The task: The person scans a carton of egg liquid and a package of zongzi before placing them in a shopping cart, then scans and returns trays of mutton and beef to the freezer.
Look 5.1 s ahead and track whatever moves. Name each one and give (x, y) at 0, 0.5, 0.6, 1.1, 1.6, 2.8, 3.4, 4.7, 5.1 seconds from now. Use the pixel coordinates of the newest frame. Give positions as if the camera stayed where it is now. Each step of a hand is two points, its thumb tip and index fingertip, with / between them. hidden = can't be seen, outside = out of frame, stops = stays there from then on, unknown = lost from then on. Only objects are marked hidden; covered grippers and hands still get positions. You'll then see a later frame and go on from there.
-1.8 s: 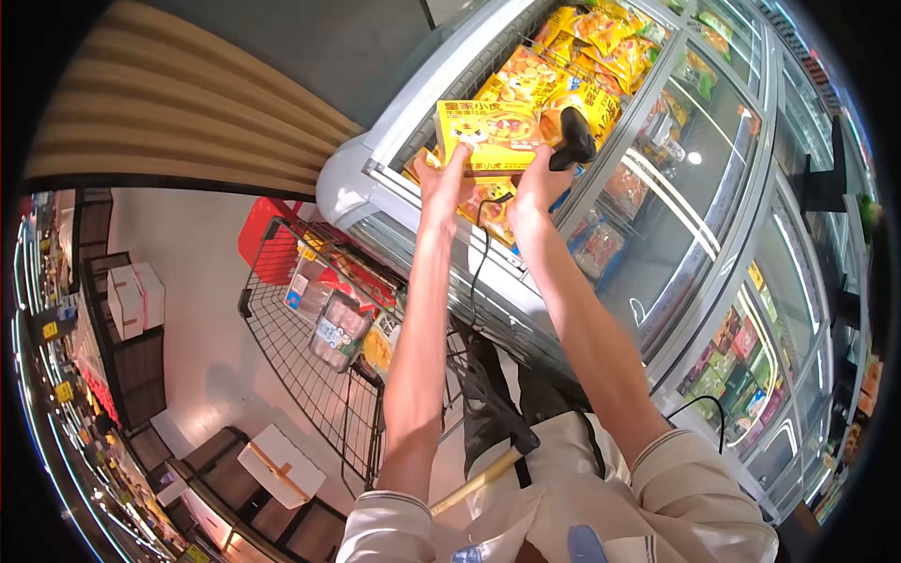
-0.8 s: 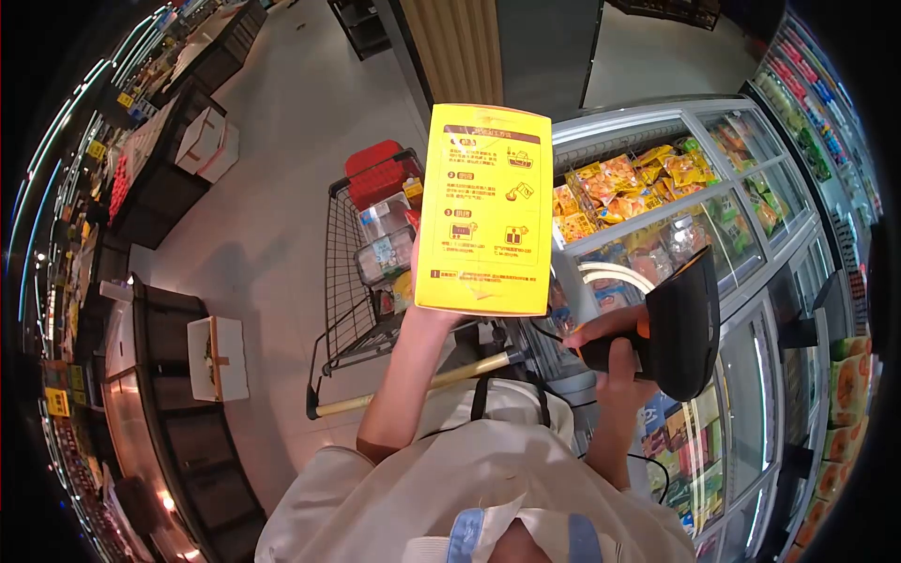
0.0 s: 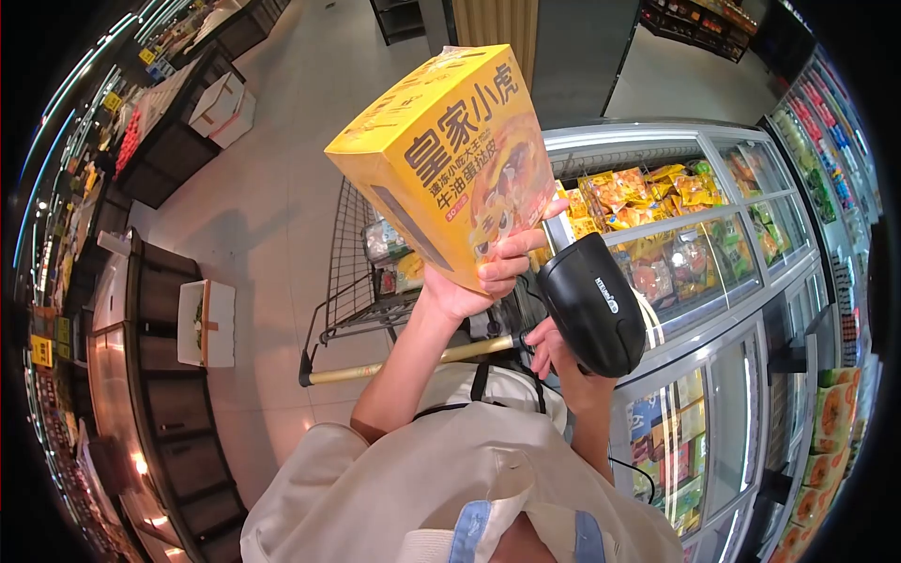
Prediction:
yellow egg tart crust box: (448, 166) (504, 153) (511, 154) (581, 238) (602, 252) (582, 271) (537, 245) (391, 279) (388, 276)
black handheld barcode scanner: (591, 304) (655, 299) (677, 285) (659, 255) hidden (682, 318) (629, 248) (406, 249) (406, 255)
left hand: (466, 184)/(563, 205) (437, 171)/(491, 159) (441, 163)/(477, 153) (534, 188)/(527, 154) (589, 229)/(588, 192) (548, 314)/(603, 213) (525, 281)/(496, 181) (371, 270)/(382, 280) (368, 269)/(375, 280)
right hand: (550, 330)/(535, 332) (612, 308)/(612, 281) (638, 281)/(646, 252) (642, 261)/(628, 243) (597, 298)/(612, 264) (662, 349)/(656, 336) (616, 249)/(612, 251) (393, 260)/(405, 262) (393, 265)/(407, 264)

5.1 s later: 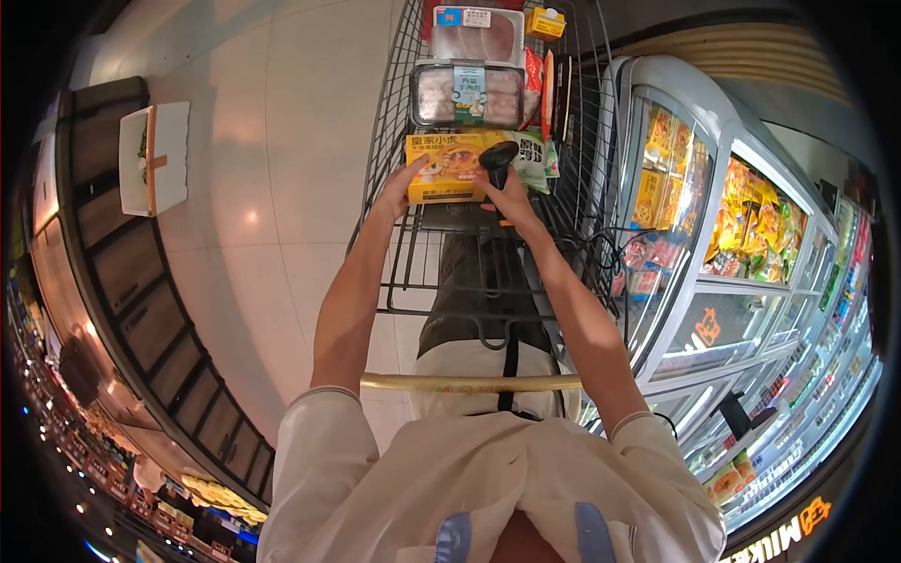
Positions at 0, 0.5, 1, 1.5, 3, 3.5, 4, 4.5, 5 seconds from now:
yellow egg tart crust box: (448, 167) (512, 164) (537, 175) (541, 180) (541, 180) (541, 180) (541, 180) (531, 190) (475, 233)
black handheld barcode scanner: (497, 160) (562, 173) (588, 183) (739, 350) (794, 208) (778, 227) (580, 317) (523, 329) (408, 367)
wire shopping cart: (479, 176) (479, 176) (479, 176) (479, 176) (479, 176) (479, 176) (493, 173) (483, 173) (419, 213)
sliding glass freezer lid: (725, 327) (725, 327) (725, 327) (725, 327) (747, 223) (780, 291) stops
small zongzi package with red label: hidden (433, 148) (433, 148) (433, 148) (433, 148) (433, 148) (433, 148) (428, 150) (391, 173)
left hand: (426, 158)/(425, 165) (499, 164)/(485, 153) (528, 181)/(505, 156) (696, 268)/(717, 250) (724, 283)/(732, 258) (660, 309)/(660, 283) (516, 361)/(509, 335) (459, 340)/(456, 323) (368, 355)/(360, 342)
right hand: (476, 176)/(490, 168) (536, 188)/(559, 180) (568, 198)/(577, 189) (727, 353)/(730, 340) (787, 203)/(785, 198) (772, 233)/(765, 217) (585, 340)/(601, 324) (519, 355)/(541, 337) (403, 386)/(423, 375)

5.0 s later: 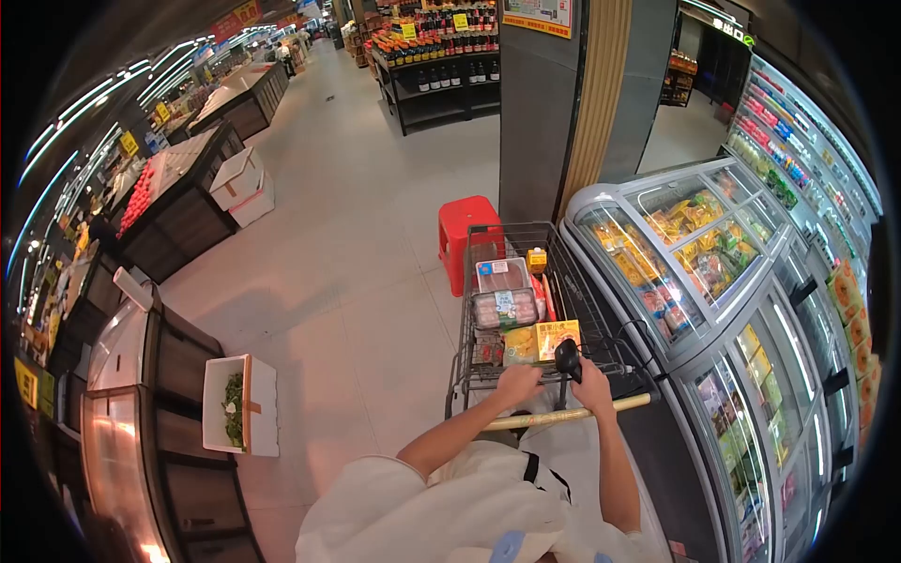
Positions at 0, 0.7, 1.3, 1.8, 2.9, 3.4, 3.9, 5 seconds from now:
yellow egg tart crust box: (558, 339) (538, 412) (514, 502) (508, 560) outside outside outside outside
black handheld barcode scanner: (569, 359) (511, 467) outside outside outside outside outside outside
wire shopping cart: (524, 324) (507, 394) (498, 475) (518, 541) outside outside outside outside
small zongzi package with red label: (489, 352) (469, 392) (462, 443) (482, 490) outside outside outside outside
left hand: (541, 388)/(532, 382) (474, 472)/(476, 464) (426, 551)/(427, 547) outside outside outside outside outside
right hand: (574, 381)/(580, 361) (502, 490)/(521, 473) outside outside outside outside outside outside

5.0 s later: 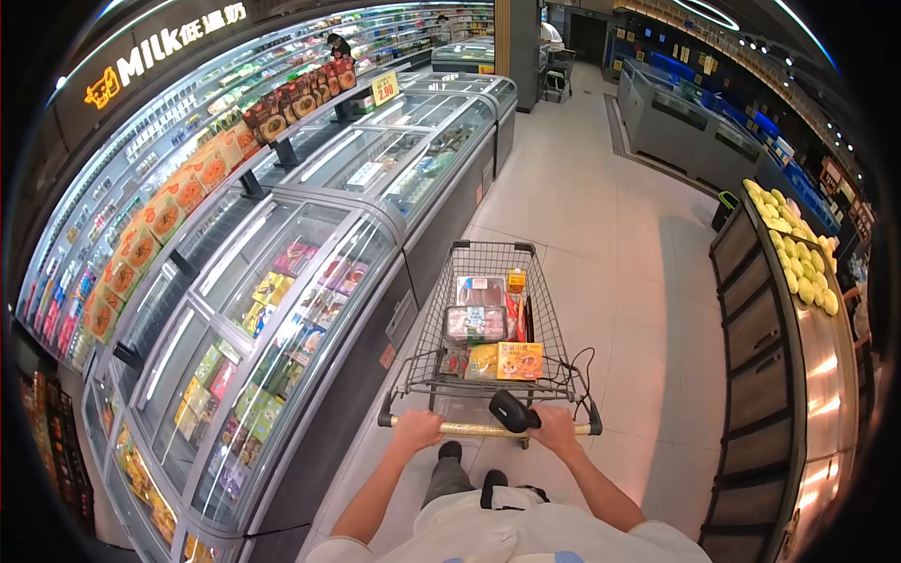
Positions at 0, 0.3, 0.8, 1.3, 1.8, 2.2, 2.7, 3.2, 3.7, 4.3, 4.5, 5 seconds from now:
yellow egg tart crust box: (520, 362) (507, 329) (499, 280) (501, 235) (501, 200) (498, 183) (500, 168) (508, 155) (513, 146) (513, 138) stops
black handheld barcode scanner: (512, 412) (494, 356) (494, 290) (493, 239) (493, 200) (491, 180) (493, 163) (499, 148) (504, 139) (509, 134) (511, 131) (524, 129)
wire shopping cart: (490, 327) (479, 299) (476, 258) (479, 218) (482, 187) (484, 171) (488, 156) (496, 143) (501, 135) (503, 129) stops
small zongzi package with red label: (453, 362) (440, 327) (437, 273) (446, 228) (453, 193) (452, 174) (458, 156) (470, 141) (478, 133) stops
left hand: (440, 433)/(437, 430) (435, 383)/(430, 379) (438, 321)/(434, 317) (444, 267)/(440, 265) (453, 225)/(447, 225) (452, 198)/(449, 197) (455, 178)/(453, 177) (465, 163)/(463, 162) (472, 154)/(471, 154) (480, 145)/(476, 144) (482, 144)/(479, 142) (486, 140)/(484, 140)
right hand: (528, 429)/(533, 415) (504, 374)/(511, 360) (500, 305)/(509, 295) (499, 250)/(506, 242) (498, 208)/(505, 202) (494, 188)/(501, 184) (494, 170)/(501, 166) (501, 153)/(507, 152) (507, 144)/(512, 142) (512, 138)/(517, 136) (513, 135)/(518, 133) (523, 133)/(529, 133)

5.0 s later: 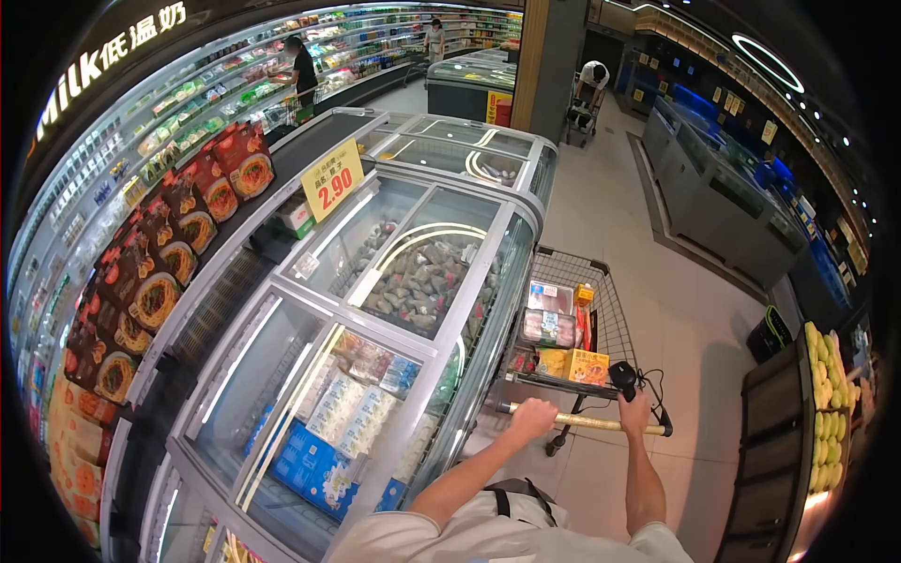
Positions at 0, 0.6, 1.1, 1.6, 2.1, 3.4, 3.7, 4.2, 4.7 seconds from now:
yellow egg tart crust box: (588, 367) (591, 356) (600, 347) (604, 329) (603, 322) stops
black handheld barcode scanner: (624, 379) (627, 360) (642, 345) (638, 321) (635, 310) (599, 270) (591, 253) (579, 255) (595, 261)
wire shopping cart: (570, 331) (571, 321) (582, 313) (589, 298) (590, 295) (581, 296) stops
sliding glass freezer lid with yellow label: (427, 263) (427, 263) (427, 263) (427, 263) (427, 263) (428, 260) (427, 263) (393, 266) (359, 247)
small zongzi package with red label: (524, 360) (529, 338) (551, 323) (575, 296) (582, 286) hidden hidden hidden hidden
left hand: (549, 422)/(544, 419) (557, 401)/(553, 398) (579, 390)/(575, 387) (581, 352)/(578, 343) (579, 336)/(576, 329) (487, 270)/(473, 254) (484, 268)/(469, 251) (447, 258)/(437, 241) (406, 246)/(403, 228)
right hand: (622, 394)/(632, 390) (624, 375)/(635, 373) (641, 358)/(650, 357) (638, 333)/(645, 333) (635, 322)/(642, 322) (593, 278)/(597, 287) (585, 262)/(590, 267) (574, 263)/(577, 270) (589, 269)/(592, 276)

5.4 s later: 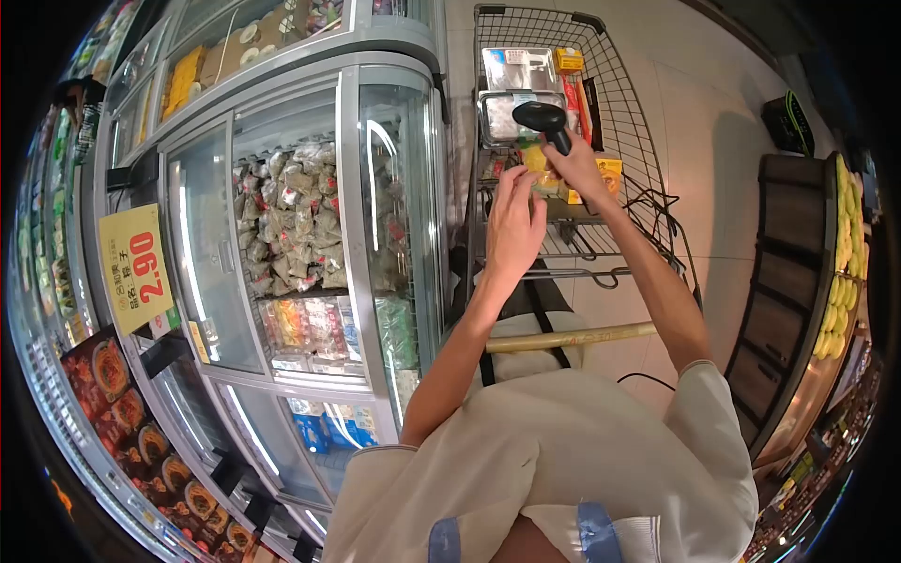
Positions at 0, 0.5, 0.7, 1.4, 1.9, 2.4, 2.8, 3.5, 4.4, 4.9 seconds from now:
black handheld barcode scanner: (545, 124) (506, 156) (501, 164) (540, 167) (627, 156) (422, 390) (380, 396) (275, 298) (301, 264) (271, 258)
small zongzi package with red label: (497, 166) (494, 171) (493, 172) (491, 175) (533, 158) (325, 325) (315, 365) (311, 315) (302, 279) hidden
left hand: (536, 195)/(539, 174) (506, 172)/(489, 162) (503, 170)/(489, 163) (504, 178)/(484, 172) (544, 167)/(533, 153) (292, 362)/(314, 325) (290, 400)/(300, 365) (297, 329)/(296, 315) (308, 288)/(297, 282) (313, 276)/(313, 262)
right hand: (544, 147)/(545, 143) (511, 171)/(511, 155) (509, 182)/(508, 162) (548, 187)/(545, 177) (615, 182)/(612, 177) (448, 419)/(432, 394) (405, 423)/(395, 407) (288, 320)/(289, 304) (311, 275)/(312, 271) (287, 292)/(279, 279)

